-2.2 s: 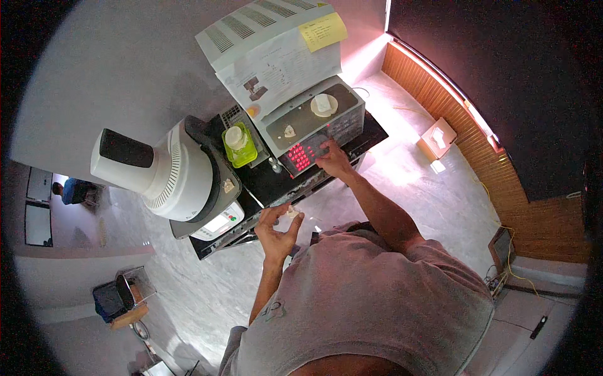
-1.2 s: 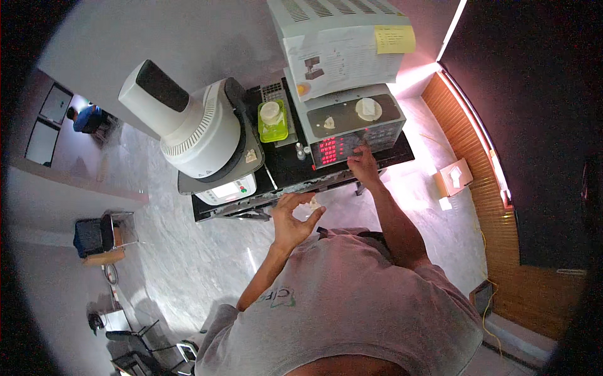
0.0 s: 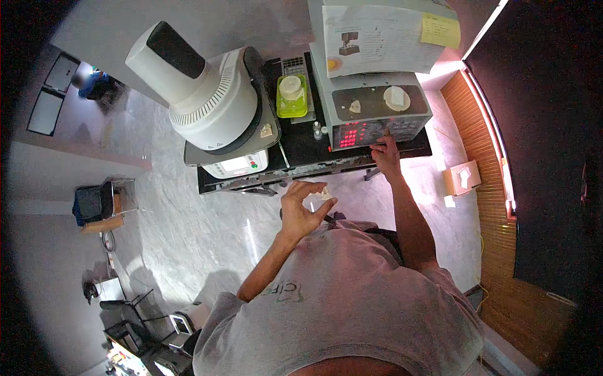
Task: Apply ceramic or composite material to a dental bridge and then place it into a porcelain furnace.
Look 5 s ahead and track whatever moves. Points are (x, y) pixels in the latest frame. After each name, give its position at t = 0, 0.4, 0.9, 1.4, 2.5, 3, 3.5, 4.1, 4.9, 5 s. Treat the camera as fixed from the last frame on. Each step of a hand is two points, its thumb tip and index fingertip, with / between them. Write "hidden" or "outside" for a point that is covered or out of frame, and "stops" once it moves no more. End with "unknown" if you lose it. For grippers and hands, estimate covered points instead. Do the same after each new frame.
small white firing tray with dental bridge: (325, 194) (327, 196) (324, 196) (326, 195) (329, 194) (330, 195) (327, 196) (324, 196) (339, 178) (340, 177)
left hand: (331, 200)/(322, 186) (333, 201)/(325, 187) (329, 202)/(320, 189) (332, 200)/(323, 188) (334, 199)/(325, 185) (336, 200)/(328, 188) (333, 202)/(324, 188) (330, 200)/(321, 187) (343, 186)/(334, 171) (343, 187)/(335, 172)
right hand: (372, 152)/(378, 133) (372, 150)/(377, 138) (368, 150)/(375, 133) (369, 150)/(376, 129) (368, 149)/(384, 122) (365, 147)/(386, 121) (366, 148)/(385, 122) (388, 147)/(402, 130) (355, 176)/(352, 168) (352, 177)/(348, 169)

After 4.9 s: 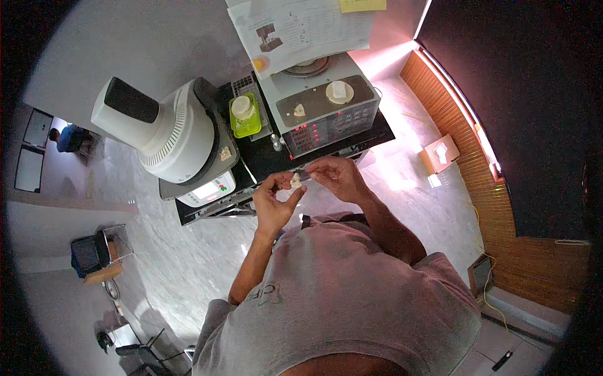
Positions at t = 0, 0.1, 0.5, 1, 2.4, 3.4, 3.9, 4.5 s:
small white firing tray with dental bridge: (296, 181) (296, 181) (297, 188) (294, 194) (322, 136) (323, 97) (312, 70) (313, 55)
left hand: (301, 188)/(290, 176) (301, 189)/(291, 177) (301, 196)/(295, 182) (294, 203)/(289, 188) (295, 209)/(289, 203) (276, 239)/(276, 240) (286, 272)/(287, 272) (287, 267)/(290, 267)
right hand: (312, 176)/(307, 169) (309, 177)/(304, 171) (306, 184)/(302, 179) (301, 192)/(302, 187) (341, 140)/(342, 134) (345, 96)/(348, 95) (330, 69)/(335, 67) (328, 50)/(330, 47)

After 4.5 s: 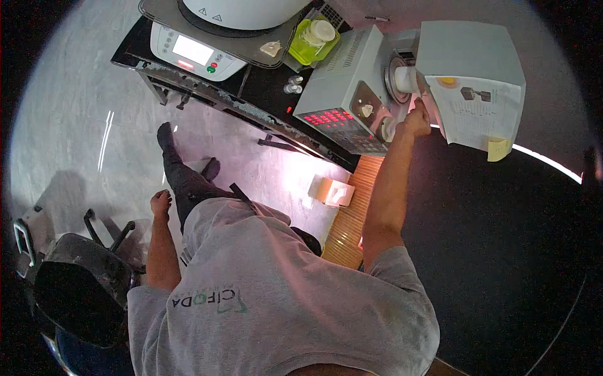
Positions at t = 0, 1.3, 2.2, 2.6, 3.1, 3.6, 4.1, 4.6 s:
small white firing tray with dental bridge: (416, 97) (420, 78) (419, 77) (419, 77) hidden hidden hidden hidden
left hand: (164, 190)/(166, 190) (162, 186)/(163, 187) (162, 187)/(162, 187) (157, 184)/(158, 184) (154, 169)/(154, 171) (157, 187)/(154, 184) (154, 174)/(153, 173) (156, 176)/(154, 181)
right hand: (414, 100)/(416, 100) (421, 90)/(422, 92) (414, 89)/(419, 85) (409, 123)/(414, 119) (342, 148)/(354, 149) (333, 147)/(346, 144) (330, 149)/(344, 146) (328, 146)/(346, 141)

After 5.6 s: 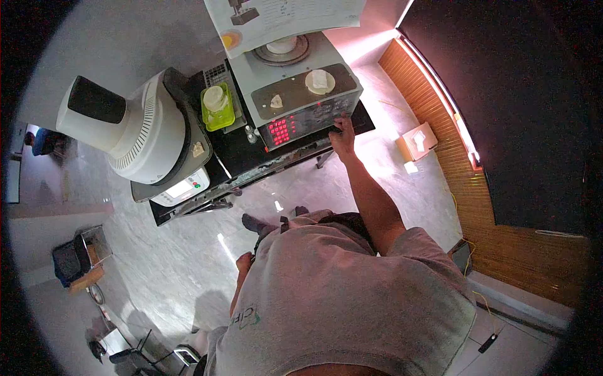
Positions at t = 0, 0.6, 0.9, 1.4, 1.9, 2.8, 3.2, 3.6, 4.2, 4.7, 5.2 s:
left hand: (253, 254)/(248, 256) (253, 252)/(252, 252) (248, 242)/(249, 242) (252, 266)/(253, 266) (231, 258)/(233, 258) (230, 260)/(231, 260) (228, 260)/(230, 260) (227, 259)/(227, 258) stops
right hand: (328, 133)/(334, 120) (338, 132)/(341, 118) (310, 140)/(310, 137) (223, 150)/(223, 145) (213, 144)/(210, 139) (212, 146)/(209, 142) (210, 147)/(207, 142) (213, 144)/(209, 138) (288, 107)/(289, 100) stops

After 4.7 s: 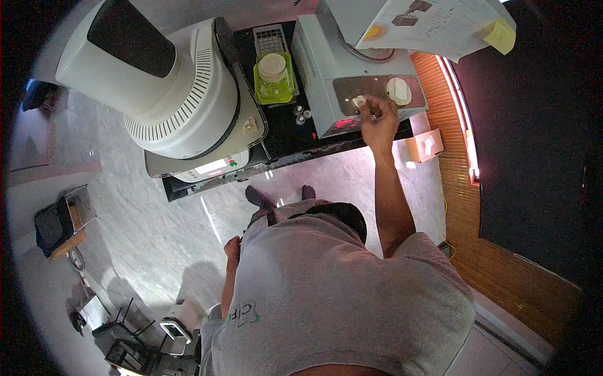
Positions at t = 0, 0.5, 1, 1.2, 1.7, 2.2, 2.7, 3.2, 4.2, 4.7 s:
left hand: (237, 236)/(237, 236) (237, 232)/(237, 232) (238, 236)/(237, 234) (238, 234)/(238, 233) (241, 244)/(242, 243) (235, 257)/(235, 257) (202, 260)/(203, 259) (174, 262)/(174, 258) (97, 282)/(100, 283) (91, 310)/(98, 314)
right hand: (361, 105)/(365, 99) (362, 107)/(365, 101) (364, 107)/(367, 101) (372, 105)/(375, 102) (333, 140)/(338, 138) (282, 182)/(282, 177) (191, 235)/(190, 231) (148, 253)/(147, 250) (92, 298)/(91, 299) (87, 312)/(86, 312)

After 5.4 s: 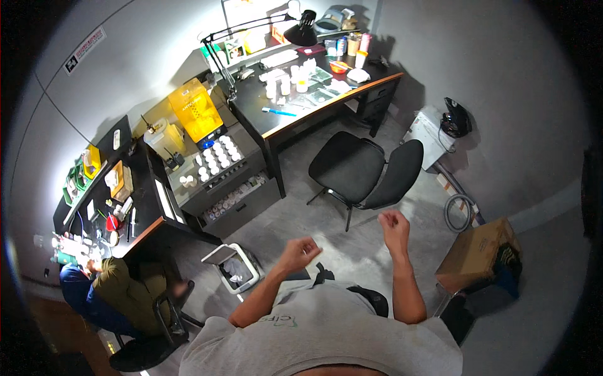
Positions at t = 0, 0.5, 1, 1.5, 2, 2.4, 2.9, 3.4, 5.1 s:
left hand: (320, 250)/(313, 253) (274, 178)/(271, 180) (244, 139)/(243, 142) (240, 139)/(239, 142) (277, 108)/(274, 105) (281, 107)/(280, 103) (281, 107)/(281, 106) (276, 107)/(276, 106) (280, 110)/(279, 109)
right hand: (378, 216)/(380, 215) (324, 144)/(327, 145) (290, 112)/(290, 112) (287, 102)/(289, 102) (290, 109)/(291, 107) (289, 112)/(290, 111) (286, 113)/(286, 111) (285, 113)/(285, 112) (285, 108)/(283, 105)

